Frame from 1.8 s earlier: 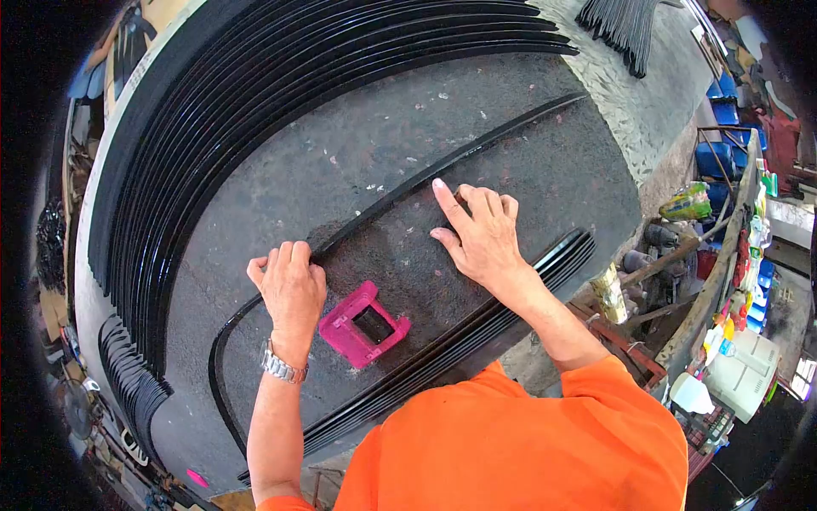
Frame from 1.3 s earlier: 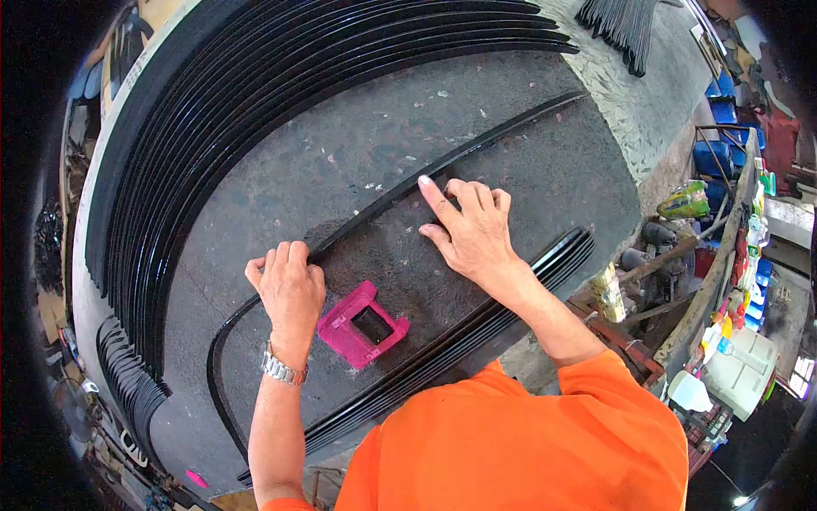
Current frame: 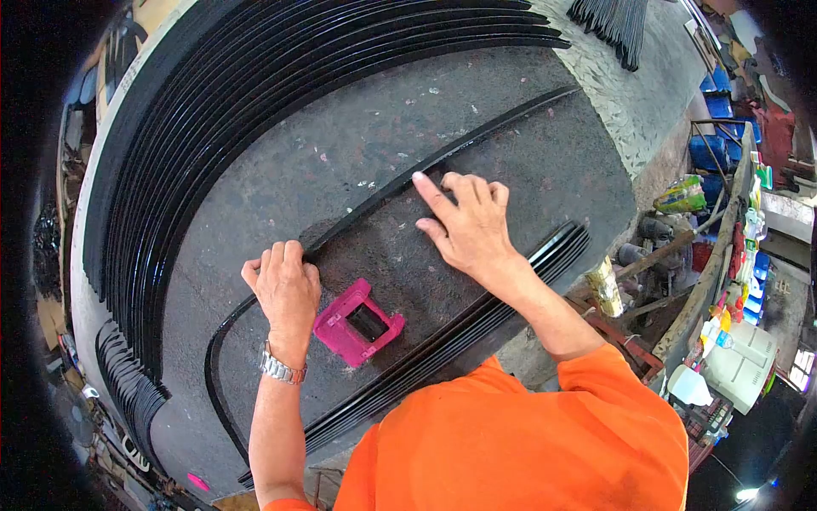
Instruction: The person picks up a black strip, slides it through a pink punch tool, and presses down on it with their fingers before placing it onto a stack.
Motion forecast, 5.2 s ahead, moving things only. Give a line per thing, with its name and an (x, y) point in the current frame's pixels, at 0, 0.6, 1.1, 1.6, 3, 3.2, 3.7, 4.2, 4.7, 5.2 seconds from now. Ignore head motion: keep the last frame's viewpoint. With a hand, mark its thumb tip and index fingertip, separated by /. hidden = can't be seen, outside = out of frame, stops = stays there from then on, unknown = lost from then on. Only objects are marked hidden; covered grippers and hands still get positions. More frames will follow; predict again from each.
long black strip: (370, 206) (369, 206) (370, 206) (372, 204) (370, 199) (366, 197) (287, 249) (285, 251) (342, 288) (354, 321)
left hand: (300, 265)/(299, 257) (301, 264)/(301, 257) (300, 265)/(301, 258) (301, 264)/(301, 257) (290, 270)/(283, 268) (290, 270)/(283, 267) (221, 362)/(181, 343) (214, 422)/(206, 417) (159, 469)/(149, 470) (169, 463)/(160, 466)
right hand: (425, 226)/(420, 180) (419, 231)/(412, 186) (419, 232)/(412, 188) (507, 183)/(520, 148) (522, 147)/(531, 109) (548, 143)/(562, 113) (505, 143)/(475, 98) (514, 97)/(488, 77) (632, 125)/(633, 88) (667, 172)/(687, 136)

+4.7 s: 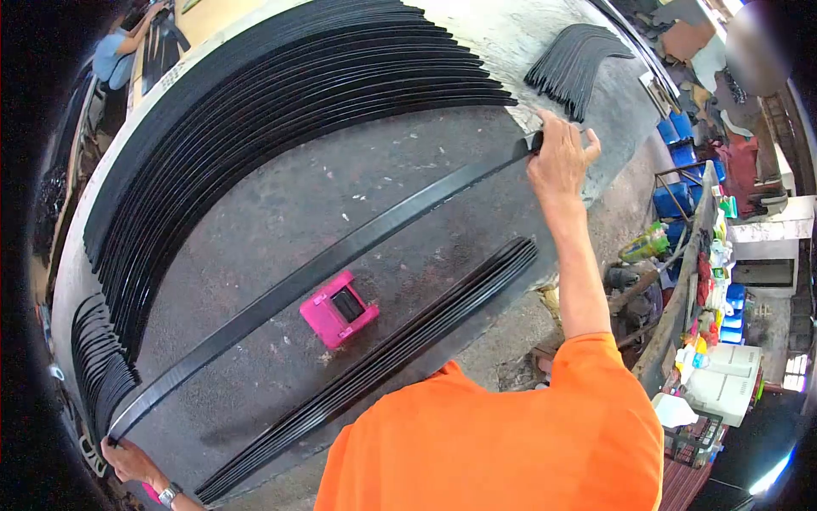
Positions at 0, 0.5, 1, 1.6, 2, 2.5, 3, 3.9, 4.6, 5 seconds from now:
long black strip: (334, 259) (341, 285) (312, 303) (267, 317) (275, 301) (265, 192) (266, 164) (292, 158) (223, 196) (214, 208)
left hand: (113, 437)/(102, 433) (125, 435)/(114, 433) (133, 435)/(119, 431) (133, 422)/(122, 418) (132, 410)/(126, 404) (150, 366)/(142, 359) (151, 344)/(144, 337) (151, 344)/(146, 333) (142, 335)/(141, 326) (149, 348)/(141, 346)
right hand: (546, 141)/(539, 113) (578, 170)/(583, 137) (571, 163)/(582, 133) (578, 154)/(581, 125) (561, 147)/(555, 115) (483, 128)/(468, 99) (466, 119)/(455, 91) (464, 127)/(478, 117) (472, 131)/(482, 116) (471, 139)/(481, 122)

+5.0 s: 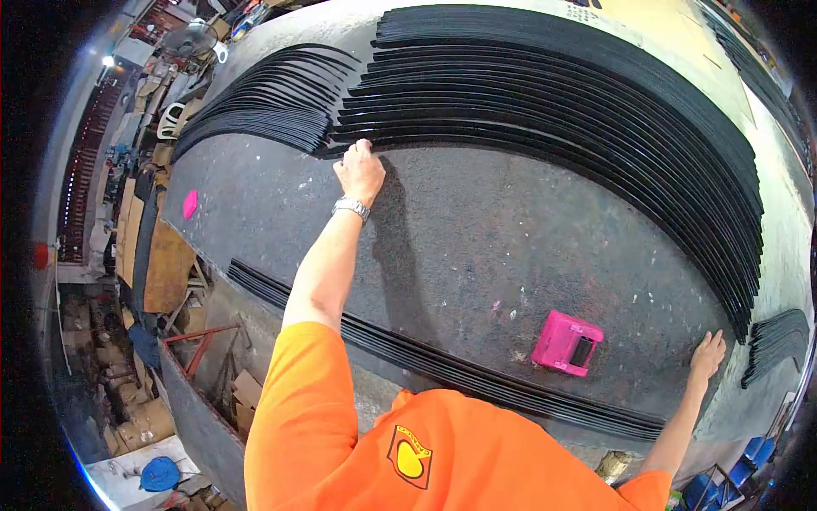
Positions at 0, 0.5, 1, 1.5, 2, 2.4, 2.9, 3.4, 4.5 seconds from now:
long black strip: (568, 164) (566, 162) (579, 169) (590, 166) (555, 158) (575, 166) hidden hidden hidden
left hand: (373, 156)/(368, 145) (346, 180)/(334, 164) (351, 149)/(363, 123) (380, 144)/(402, 120) (376, 139)/(387, 117) (372, 193)/(362, 183) (374, 267)/(377, 248) unknown
right hand: (709, 333)/(721, 330) (705, 335)/(717, 332) (697, 342)/(710, 337) (697, 343)/(710, 338) (698, 341)/(711, 335) (689, 353)/(700, 347) (652, 412)/(666, 396) outside outside

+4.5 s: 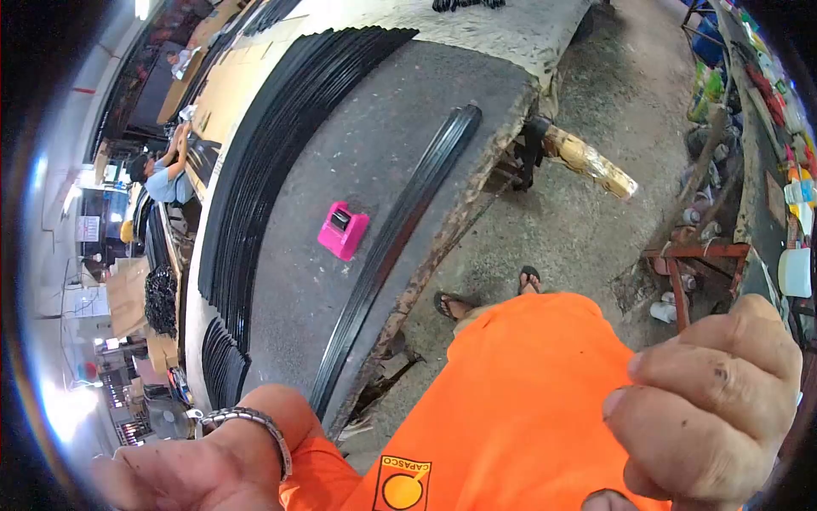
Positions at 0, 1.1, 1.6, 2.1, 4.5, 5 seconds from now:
right hand: (614, 456)/(640, 429) (446, 146)/(434, 135) (412, 167)/(402, 160) (434, 187)/(408, 173) unknown

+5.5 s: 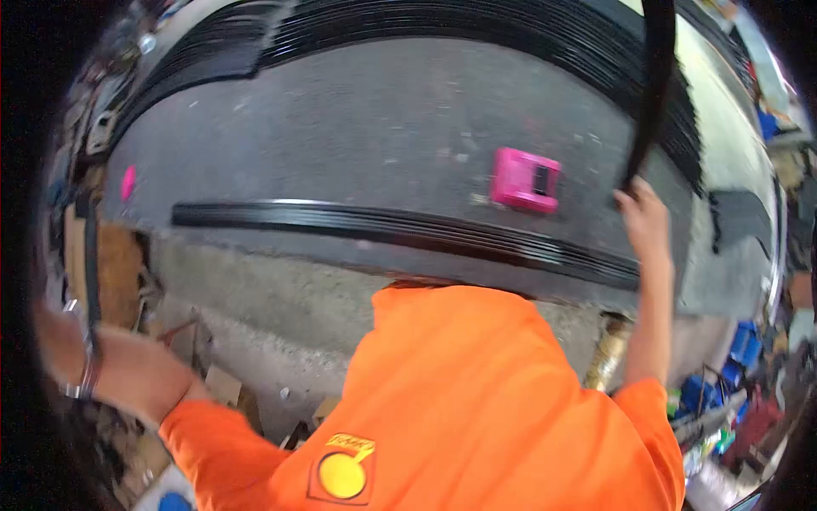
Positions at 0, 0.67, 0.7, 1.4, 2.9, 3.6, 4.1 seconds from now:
long black strip: (659, 19) (399, 188) (393, 181) (362, 149) (551, 176) (614, 228) (653, 285)
right hand: (621, 195)/(629, 182) (556, 243)/(554, 235) (546, 234)/(544, 226) (505, 177)/(504, 169) (653, 242)/(654, 242) (704, 332)/(706, 332) (710, 394)/(712, 393)

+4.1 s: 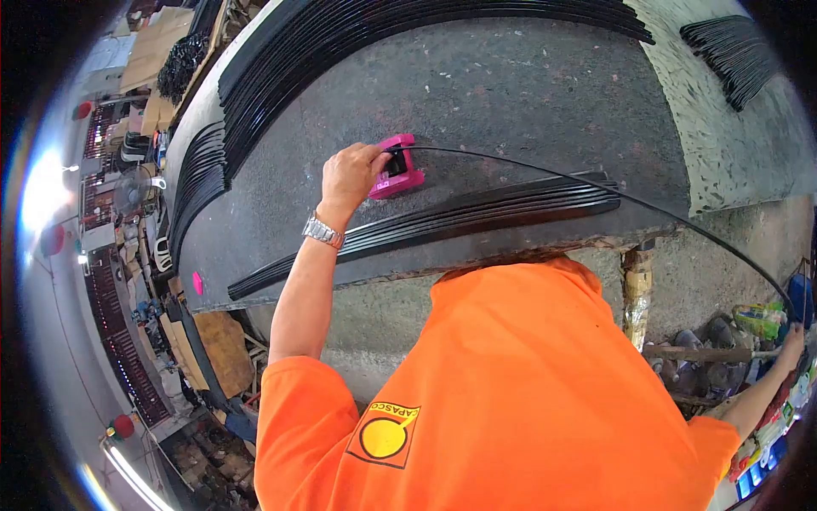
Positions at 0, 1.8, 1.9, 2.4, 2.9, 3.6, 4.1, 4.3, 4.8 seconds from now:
long black strip: (625, 195) (262, 221) (268, 218) (319, 188) (421, 149) (663, 183) (712, 169) (719, 131) (694, 132)
left hand: (387, 156)/(380, 155) (168, 354)/(168, 363) (168, 354)/(168, 363) (206, 284)/(204, 292) (258, 245)/(254, 250) (392, 157)/(381, 158) (432, 131)/(426, 126) (392, 132)/(392, 128) (381, 136)/(381, 131)
right hand: (794, 320)/(797, 318) (353, 176)/(349, 172) (353, 176)/(349, 172) (505, 140)/(512, 137) (703, 190)/(711, 192) (767, 412)/(773, 415) unknown

